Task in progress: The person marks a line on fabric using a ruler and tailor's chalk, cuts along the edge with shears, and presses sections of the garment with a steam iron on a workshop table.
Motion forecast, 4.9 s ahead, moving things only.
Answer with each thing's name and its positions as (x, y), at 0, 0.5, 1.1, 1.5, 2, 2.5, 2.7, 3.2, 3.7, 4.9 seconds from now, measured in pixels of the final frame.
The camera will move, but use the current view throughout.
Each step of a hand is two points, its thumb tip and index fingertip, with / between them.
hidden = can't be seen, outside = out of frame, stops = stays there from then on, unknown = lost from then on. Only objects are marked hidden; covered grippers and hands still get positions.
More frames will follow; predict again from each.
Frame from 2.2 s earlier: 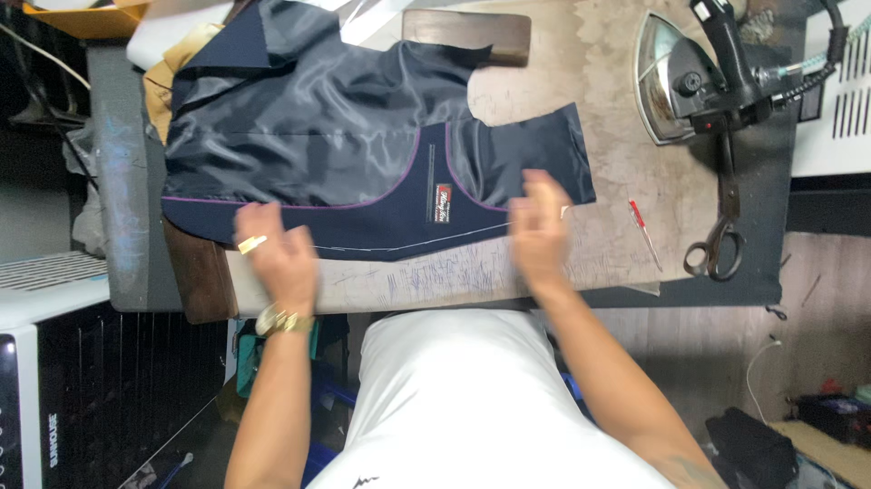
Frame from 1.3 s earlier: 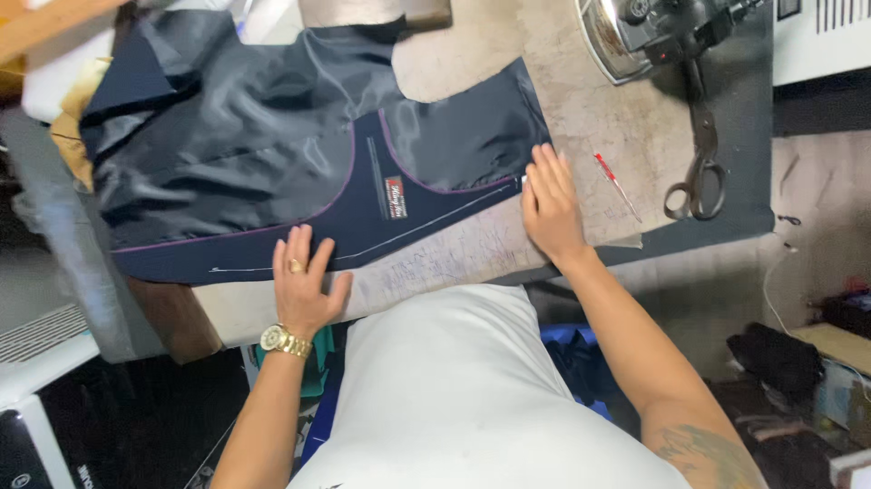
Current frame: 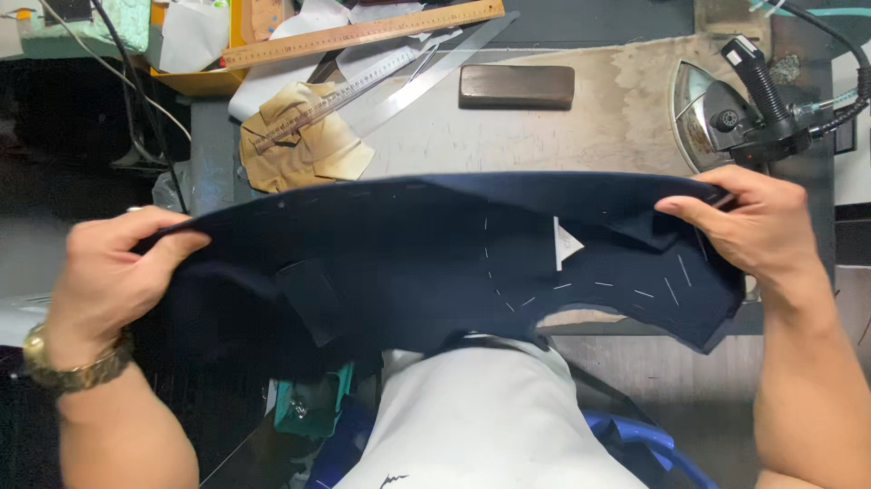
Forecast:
navy jacket front panel: (435, 258) (395, 245) (391, 240) (391, 240) (391, 240) (391, 240) (391, 240) (391, 240) (391, 240) (398, 243)
left hand: (210, 234)/(207, 229) (419, 214)/(412, 188) (464, 227)/(463, 206) (551, 243)/(562, 230) (557, 221)/(572, 212) (556, 218)/(566, 207) (555, 217)/(566, 207) (551, 215)/(561, 207) (550, 216)/(561, 206) (596, 226)/(581, 225)
right hand: (664, 196)/(683, 188) outside/(795, 396) (662, 219)/(667, 211) (606, 220)/(606, 213) (652, 294)/(645, 291) (681, 363)/(687, 359) (646, 274)/(642, 277) (606, 176)/(608, 169) (644, 299)/(640, 303) (598, 223)/(599, 220)

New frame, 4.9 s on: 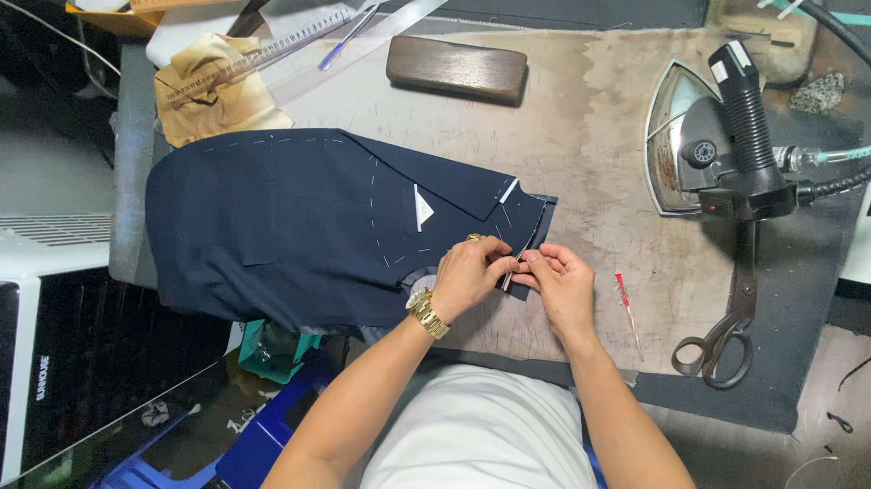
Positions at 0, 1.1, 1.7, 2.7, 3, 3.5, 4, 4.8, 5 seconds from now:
navy jacket front panel: (333, 228) (327, 231) (321, 230) (315, 226) (313, 229) (318, 229) (316, 233) (316, 227) (318, 223)
steam iron: (710, 149) (710, 149) (710, 149) (710, 149) (710, 149) (710, 149) (710, 149) (710, 149) (718, 170)
left hand: (516, 260)/(506, 254) (468, 241)/(471, 244) (501, 204)/(508, 204) (483, 194)/(481, 198) (480, 191)/(477, 198) (485, 232)/(484, 217) (481, 222)/(477, 222) (475, 188)/(483, 187) (481, 183)/(491, 189)
right hand: (530, 254)/(536, 250) (518, 231)/(519, 219) (514, 202)/(519, 189) (536, 335)/(522, 329) (564, 394)/(571, 390) (474, 265)/(483, 247) (574, 301)/(575, 297) (725, 181)/(736, 162) (721, 123)/(736, 129)

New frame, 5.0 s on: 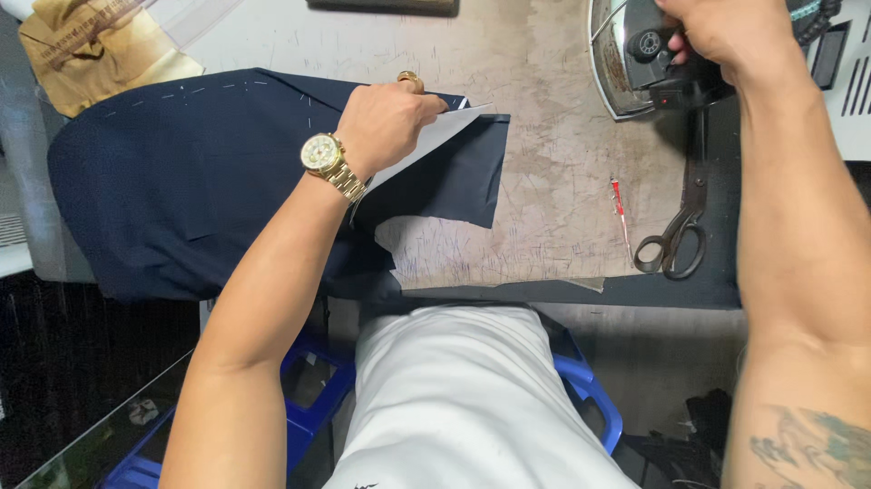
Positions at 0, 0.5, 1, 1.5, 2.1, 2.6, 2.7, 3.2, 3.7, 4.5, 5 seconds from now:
steam iron: (660, 52) (491, 210) (479, 196) (564, 236) (518, 181) (562, 194) (574, 212) (521, 169) (484, 216) (450, 188) (567, 263)
left hand: (422, 107)/(435, 113) (436, 114)/(450, 112) (433, 119)/(445, 112) (420, 128)/(419, 131) (428, 145)/(431, 145) (424, 145)/(427, 143) (422, 143)/(425, 139) (412, 120)/(420, 117) (405, 116)/(415, 113) (412, 115)/(422, 112) (454, 187)/(457, 163)
right hand: (660, 4)/(675, 9) (471, 195)/(500, 183) (455, 174)/(495, 177) (566, 207)/(576, 225) (512, 145)/(532, 175) (552, 162)/(569, 187) (571, 176)/(588, 203) (487, 180)/(533, 173) (443, 267)/(484, 239) (397, 240)/(451, 207) (543, 269)/(591, 261)

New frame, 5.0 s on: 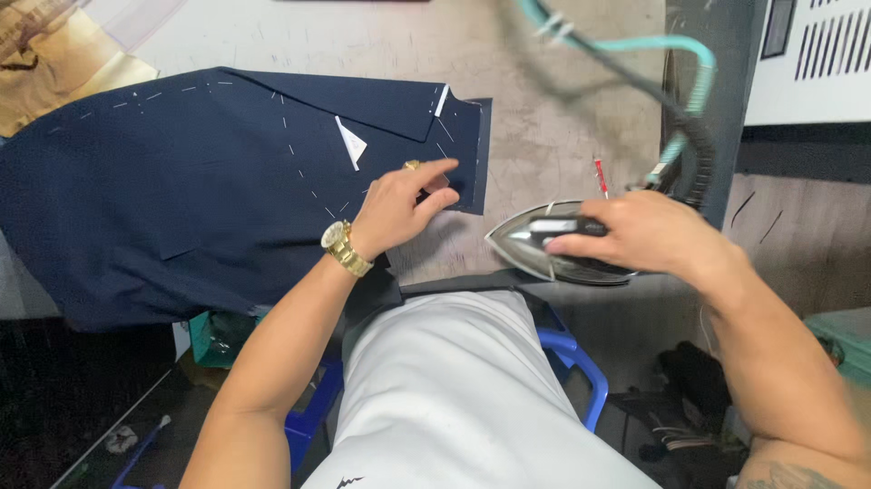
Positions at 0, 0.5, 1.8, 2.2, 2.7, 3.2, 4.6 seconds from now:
steam iron: (565, 244) (590, 43) (480, 178) (547, 114) (621, 9) (595, 18) (595, 18)
dark wooden clapper block: outside outside outside (463, 106) (507, 117) outside outside
large tailor's shears: (676, 156) (676, 156) (676, 156) (676, 156) (676, 156) (675, 184) (407, 191)
left hand: (447, 178)/(448, 153) (495, 223)/(498, 207) outside (470, 138)/(438, 87) (484, 143)/(460, 97) (387, 11)/outside (406, 125)/(406, 115)
right hand: (546, 254)/(587, 240) outside/(608, 3) (471, 153)/(500, 143) (537, 71)/(564, 64) (625, 28)/(626, 0) (647, 231)/(643, 225) (377, 226)/(382, 226)

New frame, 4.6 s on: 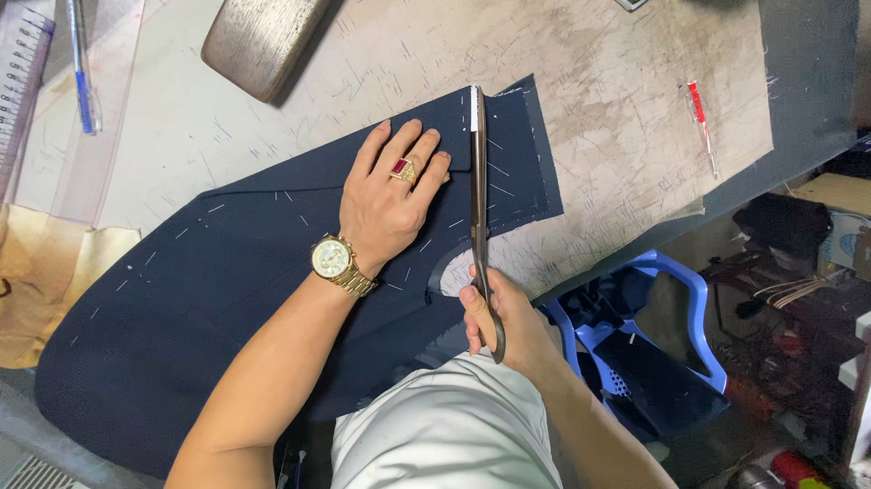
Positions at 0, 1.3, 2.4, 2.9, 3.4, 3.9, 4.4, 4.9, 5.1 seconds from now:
steam iron: (633, 4) (633, 4) (633, 4) (633, 4) (633, 4) (633, 4) outside stops
large tailor's shears: (480, 238) (827, 270) (826, 101) stops
red pen: (702, 125) (702, 125) (702, 125) (674, 129) (673, 217) (845, 164) outside (192, 33) (97, 103)
clear curved ruler: (109, 109) (109, 109) (109, 109) (109, 109) (78, 97) (48, 221) (298, 268) (82, 328) (71, 336)
left hand: (452, 167)/(448, 154) (625, 254)/(635, 195) (597, 274)/(594, 250) (306, 357)/(309, 340) (98, 199)/(63, 193) (103, 243)/(91, 232) (375, 349)/(363, 319) (222, 403)/(202, 376) (172, 418)/(156, 392)
right hand: (462, 289)/(459, 276) (744, 275)/(728, 306) (726, 128)/(742, 108) (683, 145)/(682, 123) (657, 210)/(658, 211) (802, 139)/(792, 118) outside (275, 41)/(207, 7) (157, 48)/(91, 12)

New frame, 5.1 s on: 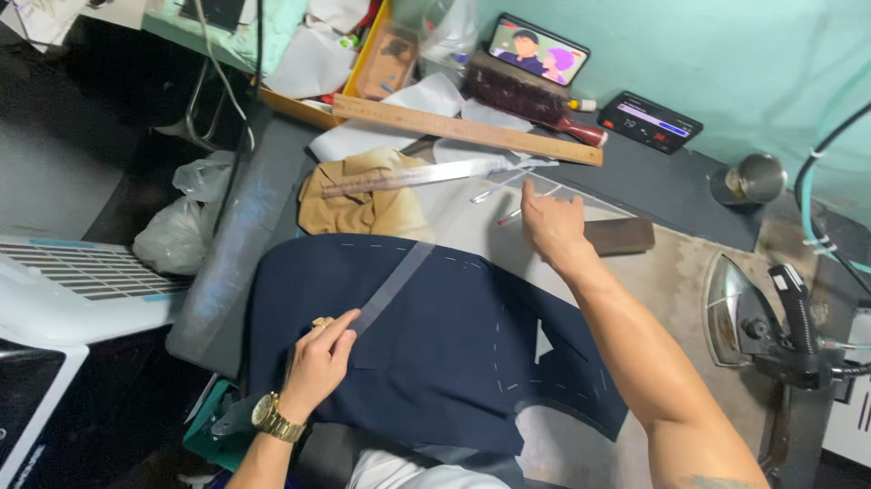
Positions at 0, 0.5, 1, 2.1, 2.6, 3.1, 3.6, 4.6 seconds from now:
steam iron: (758, 319) (758, 319) (758, 319) (756, 316) (793, 272) hidden hidden hidden
red pen: (517, 212) hidden hidden (552, 219) (552, 219) hidden hidden hidden
clear curved ruler: (415, 258) (423, 264) (414, 276) (604, 349) (612, 367) (645, 424) (638, 420) (660, 432)
pink tailor's chalk: hidden hidden (374, 84) (821, 287) (869, 237) (742, 477) (674, 476) (674, 475)
left hand: (352, 332)/(362, 312) (352, 338)/(357, 318) (349, 340)/(354, 323) (536, 440)/(531, 418) (557, 436)/(552, 419) (616, 415)/(613, 410) (620, 418)/(616, 412) (652, 419)/(642, 408)
right hand: (539, 215)/(530, 189) (370, 85)/(390, 83) (389, 96)/(396, 102) (818, 293)/(806, 289) (853, 245)/(844, 240) (745, 472)/(733, 469) (674, 471)/(668, 463) (671, 469)/(667, 465)

